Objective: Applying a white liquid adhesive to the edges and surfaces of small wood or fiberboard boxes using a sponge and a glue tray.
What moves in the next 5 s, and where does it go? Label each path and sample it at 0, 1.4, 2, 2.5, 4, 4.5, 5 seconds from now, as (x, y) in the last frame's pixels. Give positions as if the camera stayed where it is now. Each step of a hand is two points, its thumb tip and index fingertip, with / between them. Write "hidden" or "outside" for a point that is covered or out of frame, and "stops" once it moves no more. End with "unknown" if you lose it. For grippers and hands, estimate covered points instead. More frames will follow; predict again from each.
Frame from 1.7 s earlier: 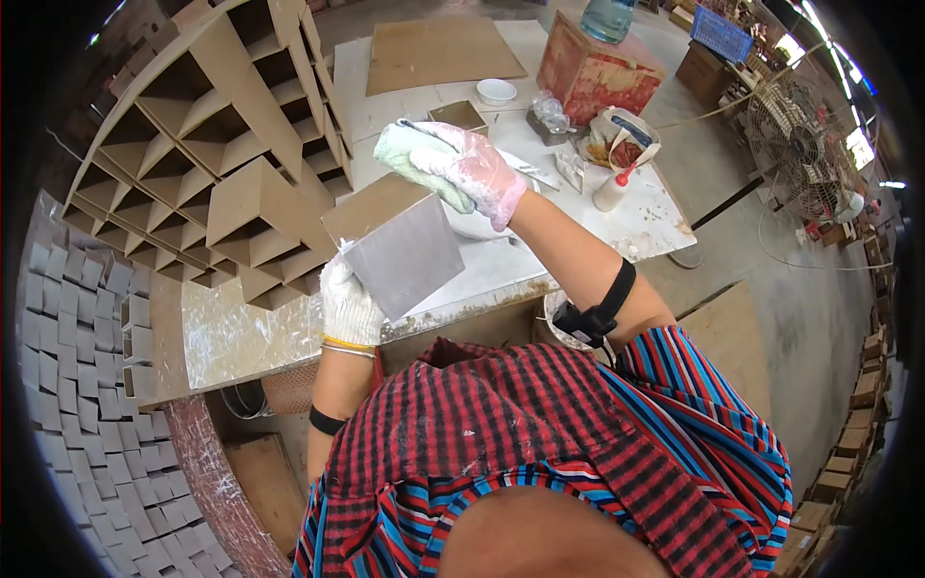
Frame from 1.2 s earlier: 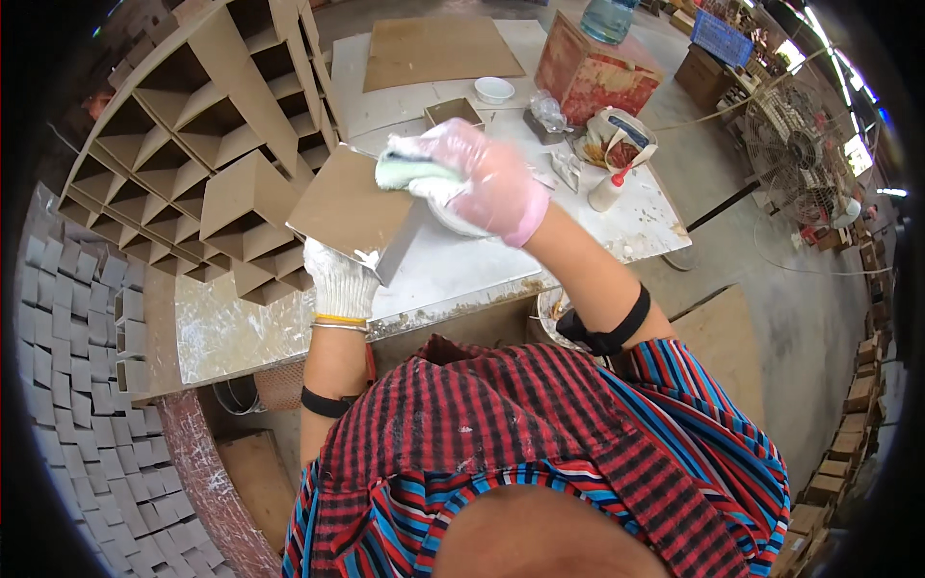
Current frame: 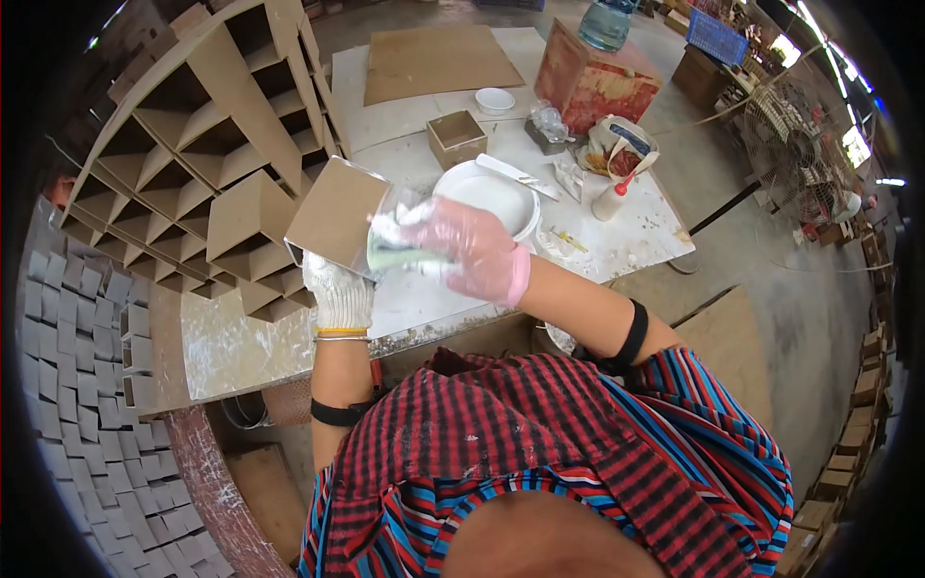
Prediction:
small open fiberboard box with white coating: (351, 220) (397, 273) (395, 289) (382, 279) (405, 282) (395, 291) (388, 304)
folded pale green cloth: (400, 249) (354, 241) (328, 259) (374, 212) (350, 215) (415, 171) (482, 209)
left hand: (371, 214)/(354, 191) (374, 261)/(371, 237) (386, 268)/(383, 249) (375, 259)/(380, 241) (351, 255)/(379, 243) (343, 273)/(368, 252) (356, 313)/(369, 298)
right hand: (414, 246)/(396, 219) (369, 262)/(334, 242) (353, 259)/(317, 238) (397, 239)/(357, 217) (357, 236)/(322, 219) (417, 193)/(405, 158) (489, 217)/(483, 198)

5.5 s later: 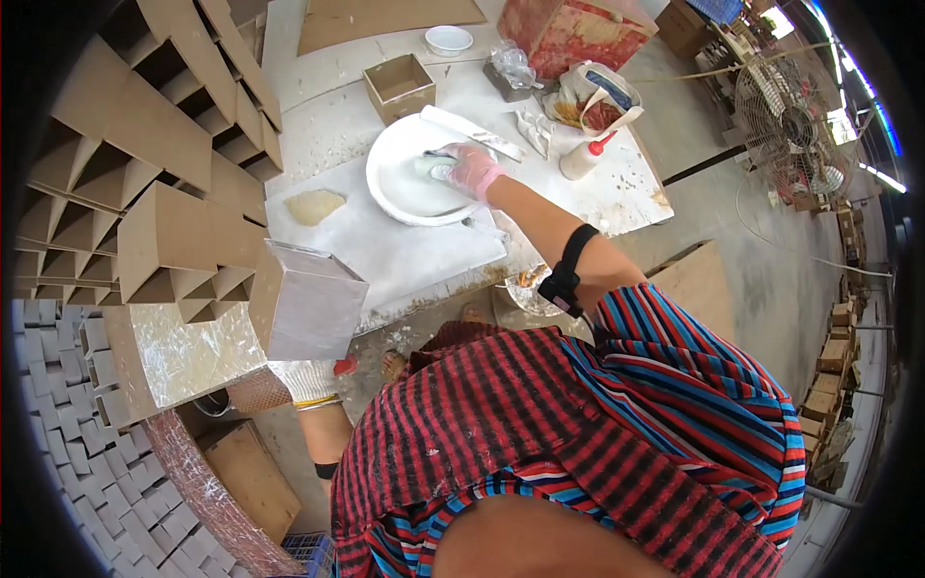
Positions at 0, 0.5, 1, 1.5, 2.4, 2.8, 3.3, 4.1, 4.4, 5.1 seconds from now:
small open fiberboard box with white coating: (308, 301) (301, 275) (262, 252) (260, 246) (266, 257) (279, 258) (320, 301) (285, 306) (299, 291) (297, 295)
folded pale green cloth: (441, 168) (427, 166) (317, 237) (318, 272) (275, 339) (293, 361) (245, 344) (289, 333) (293, 251) (256, 302)
left hand: (327, 320)/(297, 301) (307, 279)/(281, 262) (296, 251)/(275, 228) (227, 255)/(246, 215) (270, 273)/(275, 239) (252, 257)/(283, 230) (254, 260)/(292, 232) (225, 283)/(269, 250) (229, 272)/(267, 239) (220, 260)/(261, 225)
right hand: (440, 175)/(436, 153) (439, 143)/(420, 138) (345, 252)/(300, 233) (349, 285)/(310, 251) (313, 338)/(249, 338) (332, 337)/(272, 361) (284, 338)/(220, 357) (328, 334)/(261, 324) (324, 274)/(264, 267) (289, 302)/(227, 300)

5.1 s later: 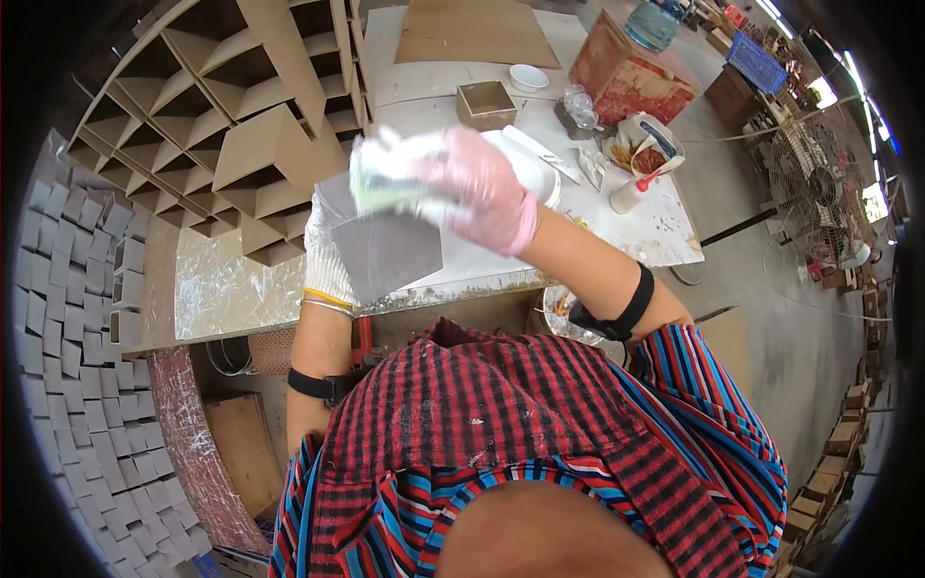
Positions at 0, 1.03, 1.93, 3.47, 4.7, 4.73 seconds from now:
small open fiberboard box with white coating: (379, 238) (393, 206) (404, 238) (373, 186) (368, 213) (370, 210)
folded pale green cloth: (387, 184) (360, 269) (429, 121) (438, 180) (426, 199) (433, 207)
left hand: (320, 186)/(364, 171) (355, 209)/(383, 202) (343, 208)/(377, 198) (353, 181)/(367, 161) (317, 196)/(352, 177) (316, 193)/(353, 175)
right hand: (407, 199)/(371, 167) (381, 265)/(336, 231) (426, 120)/(423, 97) (440, 208)/(425, 172) (440, 205)/(416, 165) (443, 210)/(418, 170)

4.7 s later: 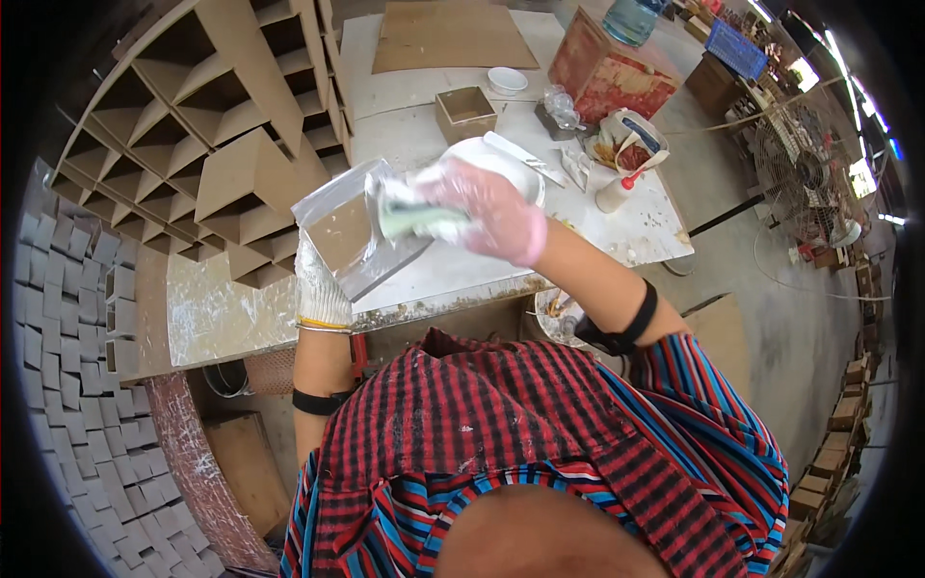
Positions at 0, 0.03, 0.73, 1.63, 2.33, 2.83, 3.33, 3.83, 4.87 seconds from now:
small open fiberboard box with white coating: (357, 228) (359, 225) (383, 213) (396, 264) (378, 250) (385, 247) (374, 228) (388, 261) (380, 227)
folded pale green cloth: (412, 215) (419, 223) (378, 277) (366, 225) (407, 247) (400, 242) (362, 271) (369, 233) (399, 252)
left hand: (306, 214)/(340, 193) (305, 211)/(341, 191) (353, 208)/(372, 201) (385, 226)/(394, 217) (324, 209)/(371, 200) (336, 212)/(374, 208) (358, 215)/(368, 202) (392, 234)/(385, 205) (334, 210)/(363, 209)
right hand: (427, 220)/(400, 183) (429, 225)/(402, 188) (391, 273)/(355, 258) (388, 238)/(355, 212) (427, 251)/(393, 228) (412, 267)/(373, 245) (391, 292)/(354, 275) (386, 257)/(350, 230) (420, 270)/(390, 232)

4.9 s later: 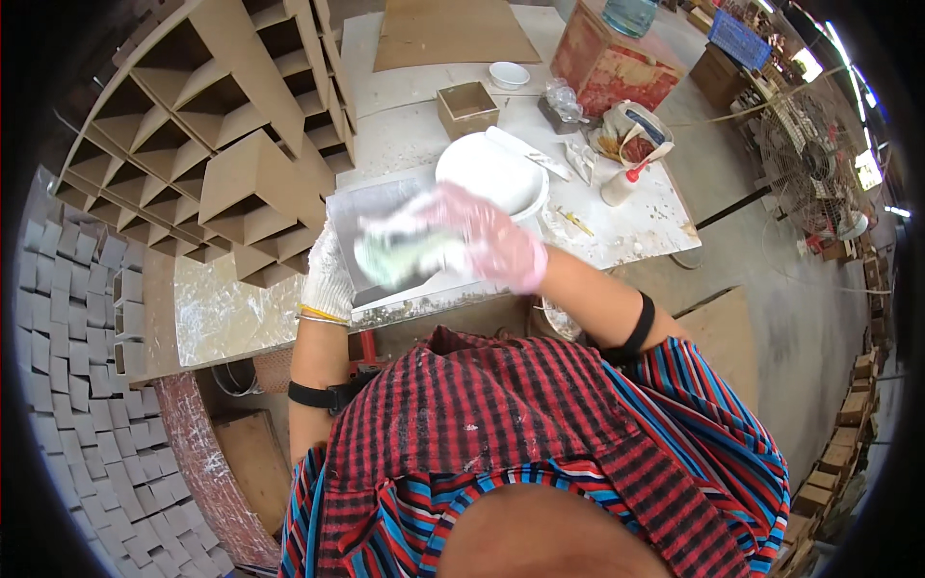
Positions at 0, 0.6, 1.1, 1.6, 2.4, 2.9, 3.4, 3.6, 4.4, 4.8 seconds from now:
small open fiberboard box with white coating: (379, 228) (427, 257) (411, 261) (391, 249) (384, 241) (362, 275) (331, 288) (332, 311) (324, 371) (284, 413)
folded pale green cloth: (395, 253) (421, 140) (398, 186) (396, 258) (472, 206) (432, 216) (379, 242) (289, 304) (337, 314) (240, 379)
left hand: (332, 214)/(361, 211) (375, 251)/(387, 236) (364, 245)/(386, 233) (383, 246)/(393, 220) (386, 250)/(379, 224) (359, 262)/(360, 237) (278, 295)/(297, 267) (296, 293)/(315, 264) (279, 385)/(285, 351) (294, 434)/(282, 411)
right hand: (417, 270)/(384, 234) (418, 129)/(400, 121) (406, 191)/(386, 160) (428, 265)/(394, 229) (494, 184)/(471, 164) (456, 195)/(429, 183) (390, 242)/(383, 204) (325, 320)/(281, 280) (352, 315)/(324, 275) (260, 387)/(224, 357)

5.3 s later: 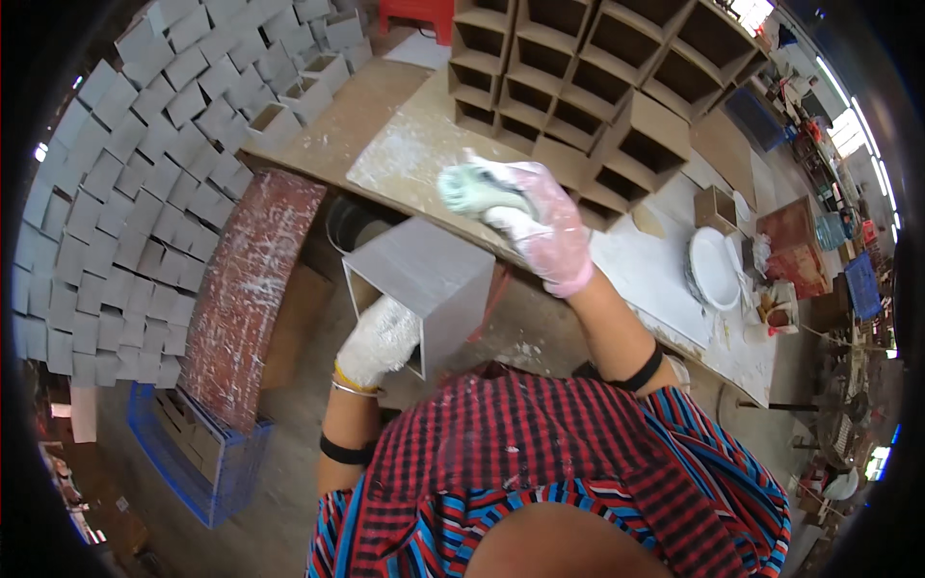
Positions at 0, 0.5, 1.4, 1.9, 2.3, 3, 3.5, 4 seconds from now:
small open fiberboard box with white coating: (422, 289) (348, 231) (310, 71) (317, 82) (321, 72) stops
folded pale green cloth: (477, 192) (509, 237) (445, 221) (421, 205) (419, 194) (420, 199) (426, 207) (423, 199)
left hand: (417, 323)/(426, 292) (314, 203)/(328, 198) (307, 44)/(308, 53) (321, 51)/(325, 55) (317, 37)/(328, 44) (325, 54)/(322, 51) (310, 57)/(318, 57) (323, 54)/(326, 50)
right hand: (492, 224)/(481, 175) (507, 234)/(507, 215) (443, 216)/(454, 210) (421, 202)/(434, 199) (412, 191)/(428, 190) (415, 196)/(430, 194) (418, 206)/(432, 202) (419, 198)/(431, 193)

